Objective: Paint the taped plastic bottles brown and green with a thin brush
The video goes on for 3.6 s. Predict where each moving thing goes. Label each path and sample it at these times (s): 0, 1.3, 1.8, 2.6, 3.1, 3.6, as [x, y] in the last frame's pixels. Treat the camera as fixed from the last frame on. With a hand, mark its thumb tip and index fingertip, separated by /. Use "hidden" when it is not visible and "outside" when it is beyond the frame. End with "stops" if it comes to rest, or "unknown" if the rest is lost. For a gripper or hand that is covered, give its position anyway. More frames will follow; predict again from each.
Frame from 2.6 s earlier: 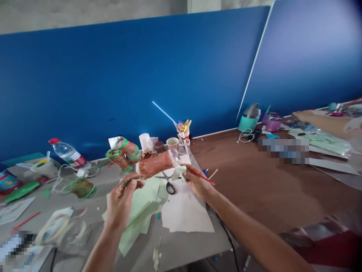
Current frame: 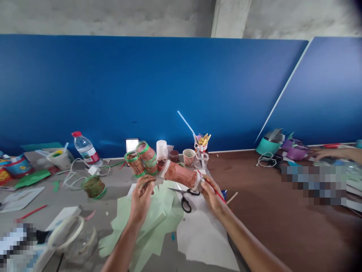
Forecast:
brown-painted taped plastic bottle: [181, 175] [165, 193] [163, 189] [177, 185] [184, 194] [172, 182]
thin red paintbrush: [212, 187] [209, 190] [204, 196] [208, 194] [213, 192] [221, 194]
left hand: [155, 181]/[154, 180] [141, 180]/[154, 177] [141, 180]/[149, 176] [147, 184]/[152, 179] [148, 192]/[164, 193] [143, 182]/[162, 184]
right hand: [200, 182]/[195, 176] [210, 182]/[195, 180] [198, 187]/[189, 187] [198, 197]/[196, 180] [206, 195]/[199, 178] [211, 191]/[206, 173]

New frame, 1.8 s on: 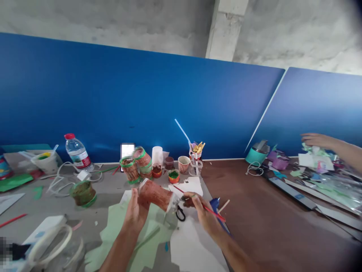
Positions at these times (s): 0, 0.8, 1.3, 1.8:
brown-painted taped plastic bottle: [158, 196] [173, 192] [180, 201] [169, 189]
thin red paintbrush: [199, 203] [203, 201] [208, 199] [215, 201]
left hand: [136, 187]/[144, 182] [144, 190]/[148, 185] [144, 199]/[160, 200] [139, 188]/[158, 190]
right hand: [194, 194]/[184, 194] [193, 204]/[192, 187] [201, 202]/[195, 185] [206, 198]/[201, 180]

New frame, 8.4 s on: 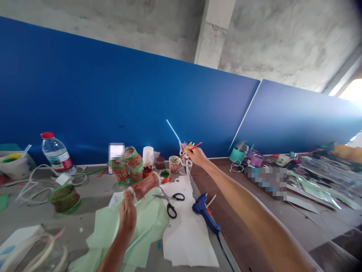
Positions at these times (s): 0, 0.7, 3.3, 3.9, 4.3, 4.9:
thin red paintbrush: [192, 148] [202, 149] [173, 161] [174, 161] [174, 160] [188, 159]
right hand: [186, 152]/[184, 155] [194, 149]/[191, 150] [171, 161]/[169, 166] [171, 162]/[169, 167] [171, 160]/[169, 165] [181, 160]/[181, 163]

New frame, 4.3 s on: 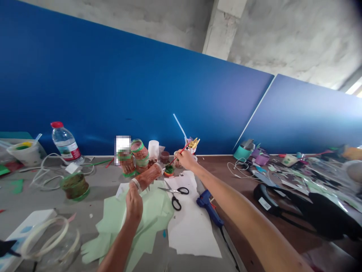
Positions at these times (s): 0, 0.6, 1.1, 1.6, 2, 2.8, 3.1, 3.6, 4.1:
brown-painted taped plastic bottle: [148, 176] [150, 176] [152, 176] [156, 173] [158, 172] [157, 172] [156, 172] [154, 171] [152, 171]
thin red paintbrush: [180, 154] [194, 154] [203, 167] [195, 181] [193, 187] [192, 189] stops
right hand: [177, 154]/[175, 159] [187, 155]/[187, 158] [203, 162]/[198, 164] [198, 181]/[194, 182] [194, 187]/[190, 185] [192, 189]/[187, 187] [191, 190]/[186, 188] [189, 193]/[184, 191] [192, 190]/[187, 190]

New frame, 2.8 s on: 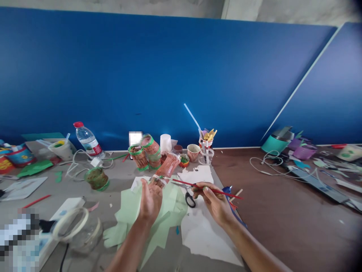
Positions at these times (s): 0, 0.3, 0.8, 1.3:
left hand: [142, 175]/[159, 171] [141, 175]/[159, 170] [136, 177]/[152, 173] [134, 177]/[151, 168]

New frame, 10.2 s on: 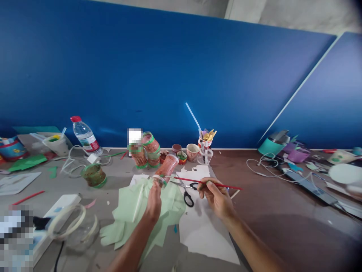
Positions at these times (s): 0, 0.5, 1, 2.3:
thin red paintbrush: [205, 183] [204, 185] [214, 183] [219, 186]
right hand: [207, 183]/[203, 182] [207, 186]/[201, 186] [214, 184]/[210, 183] [216, 184]/[212, 185]

